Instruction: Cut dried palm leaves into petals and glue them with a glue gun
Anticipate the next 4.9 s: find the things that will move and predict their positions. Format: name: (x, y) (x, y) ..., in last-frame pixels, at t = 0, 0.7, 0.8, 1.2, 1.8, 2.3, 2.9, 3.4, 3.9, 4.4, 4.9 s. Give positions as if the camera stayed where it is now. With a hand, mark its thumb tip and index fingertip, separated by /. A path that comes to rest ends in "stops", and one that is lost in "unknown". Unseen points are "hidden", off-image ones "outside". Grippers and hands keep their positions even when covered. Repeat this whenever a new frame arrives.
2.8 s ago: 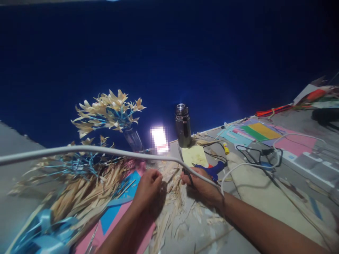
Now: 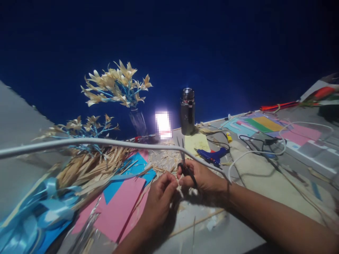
black-handled scissors: (184, 163) (185, 165) (186, 164) (186, 163) (185, 163) (186, 161) (187, 162) (191, 157) (186, 164) (185, 163) (188, 159)
pale dried palm leaf piece: (179, 182) (180, 185) (181, 189) (179, 186) (178, 182) (179, 186) (180, 187) (177, 177) (179, 188) (181, 189) (168, 178)
left hand: (179, 181)/(175, 189) (179, 183)/(176, 191) (179, 185)/(175, 193) (179, 182)/(174, 190) (177, 180)/(172, 189) (180, 182)/(175, 189) (181, 184)/(175, 191) (177, 180)/(172, 182) (178, 184)/(174, 187) (180, 184)/(175, 188) (169, 175)/(162, 176)
right hand: (180, 185)/(179, 174) (178, 191)/(180, 180) (181, 188)/(182, 180) (179, 187)/(179, 178) (176, 188)/(178, 176) (179, 188)/(179, 177) (180, 187)/(181, 179) (179, 178)/(181, 169) (175, 186)/(180, 174) (179, 184)/(181, 175) (178, 170)/(183, 169)

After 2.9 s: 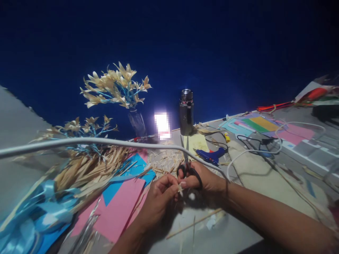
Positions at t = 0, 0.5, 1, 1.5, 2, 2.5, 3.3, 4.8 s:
black-handled scissors: (186, 162) (190, 158) (186, 165) (184, 164) (188, 160) (177, 186) hidden (188, 165)
pale dried palm leaf piece: (180, 188) (178, 177) (179, 188) (181, 189) (168, 179) (156, 174) (164, 179) (177, 184)
left hand: (181, 184)/(175, 191) (178, 181)/(172, 183) (179, 184)/(174, 187) (181, 184)/(175, 188) (169, 175)/(162, 177) (151, 169)/(146, 170) (164, 176)/(158, 176) (176, 180)/(174, 188)
right hand: (181, 187)/(181, 179) (179, 178)/(181, 170) (176, 186)/(180, 175) (179, 185)/(181, 175) (178, 171)/(183, 169) (176, 205)/(186, 204) unknown

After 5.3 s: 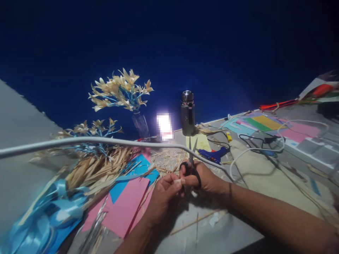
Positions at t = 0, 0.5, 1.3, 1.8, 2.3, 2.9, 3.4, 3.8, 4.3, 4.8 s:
black-handled scissors: (191, 162) (192, 161) (177, 181) (177, 181) (178, 180) (186, 167) (180, 179) (179, 184) stops
pale dried palm leaf piece: (180, 181) (177, 177) (171, 182) (170, 183) (173, 182) (178, 184) (165, 172) stops
left hand: (179, 183)/(177, 187) (179, 177)/(176, 181) (168, 171)/(166, 178) (168, 172)/(166, 178) (168, 171)/(165, 175) (178, 183)/(173, 189) (164, 171)/(160, 173) (162, 171)/(157, 173) (163, 173)/(158, 174) (163, 169)/(160, 173)
right hand: (178, 185)/(182, 178) (177, 178)/(182, 177) (173, 195)/(182, 196) (173, 197)/(185, 200) (174, 191)/(189, 201) (178, 185)/(181, 177) (178, 192)/(186, 199) (180, 200)/(192, 205) (182, 201)/(192, 205) (182, 200)/(194, 201)

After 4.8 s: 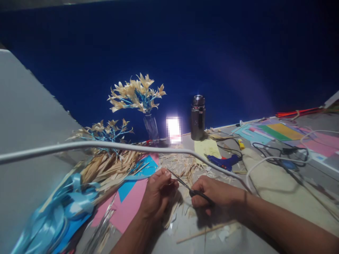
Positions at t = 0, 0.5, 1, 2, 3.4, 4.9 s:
black-handled scissors: (190, 190) (191, 187) (190, 178) (190, 188) (201, 171) (195, 168)
pale dried palm leaf piece: (172, 176) (172, 174) (176, 180) (177, 179) (190, 190) (184, 180)
left hand: (173, 172)/(170, 176) (174, 171)/(168, 177) (175, 172)/(171, 178) (179, 174)/(172, 181) (190, 189)/(185, 196) (181, 178)/(175, 178)
right hand: (191, 206)/(204, 210) (189, 203)/(206, 207) (186, 193)/(197, 199) (189, 204)/(203, 207) (191, 194)/(194, 185) (188, 181)/(191, 190)

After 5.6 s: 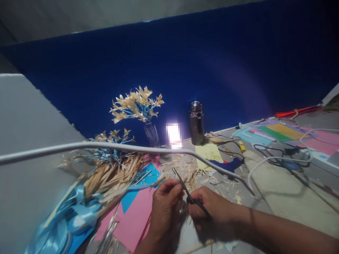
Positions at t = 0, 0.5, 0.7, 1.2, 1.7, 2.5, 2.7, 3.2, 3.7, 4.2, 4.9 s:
black-handled scissors: (190, 198) (191, 192) (200, 171) (202, 175) (190, 194) (191, 193) (193, 186) (198, 199) (200, 202) (200, 202) (198, 177)
pale dried palm leaf piece: (184, 194) (185, 191) (187, 190) (187, 187) (180, 189) (181, 188) (182, 186) (181, 191) (180, 192) (181, 192) (192, 196)
left hand: (182, 186)/(176, 186) (183, 187)/(179, 186) (188, 192)/(183, 194) (190, 191)/(186, 193) (183, 187)/(177, 194) (184, 189)/(177, 192) (183, 187)/(177, 191) (184, 192)/(179, 196) (184, 196)/(178, 198) (183, 195)/(177, 200) (193, 198)/(187, 203)
right hand: (187, 220)/(197, 224) (187, 208)/(192, 212) (191, 191)/(192, 184) (189, 190)/(194, 186) (189, 211)/(200, 217) (190, 211)/(200, 217) (189, 202)/(197, 205) (198, 219)/(212, 220) (204, 224)/(216, 224) (203, 224)/(215, 223) (192, 198)/(194, 189)

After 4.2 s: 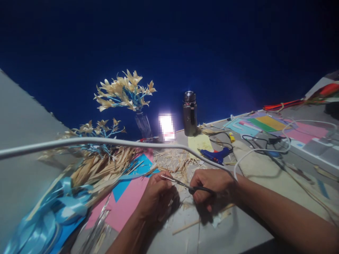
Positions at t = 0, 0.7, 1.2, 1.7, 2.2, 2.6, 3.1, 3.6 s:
black-handled scissors: (190, 188) (189, 166) (189, 164) (194, 160) (192, 157) (194, 155) (189, 167) (193, 160)
pale dried palm leaf piece: (172, 180) (182, 183) (183, 180) (188, 185) (182, 179) (182, 175) (184, 180) (184, 182)
left hand: (174, 182)/(168, 187) (183, 184)/(178, 190) (183, 179)/(177, 184) (186, 184)/(180, 189) (182, 178)/(178, 181) (177, 172)/(177, 178) (185, 181)/(177, 191) (179, 175)/(180, 182)
right hand: (192, 207)/(203, 205) (182, 185)/(185, 177) (185, 181)/(185, 174) (191, 183)/(189, 176) (185, 177)/(186, 169) (187, 172)/(187, 168) (182, 186)/(183, 177) (185, 178)/(184, 173)

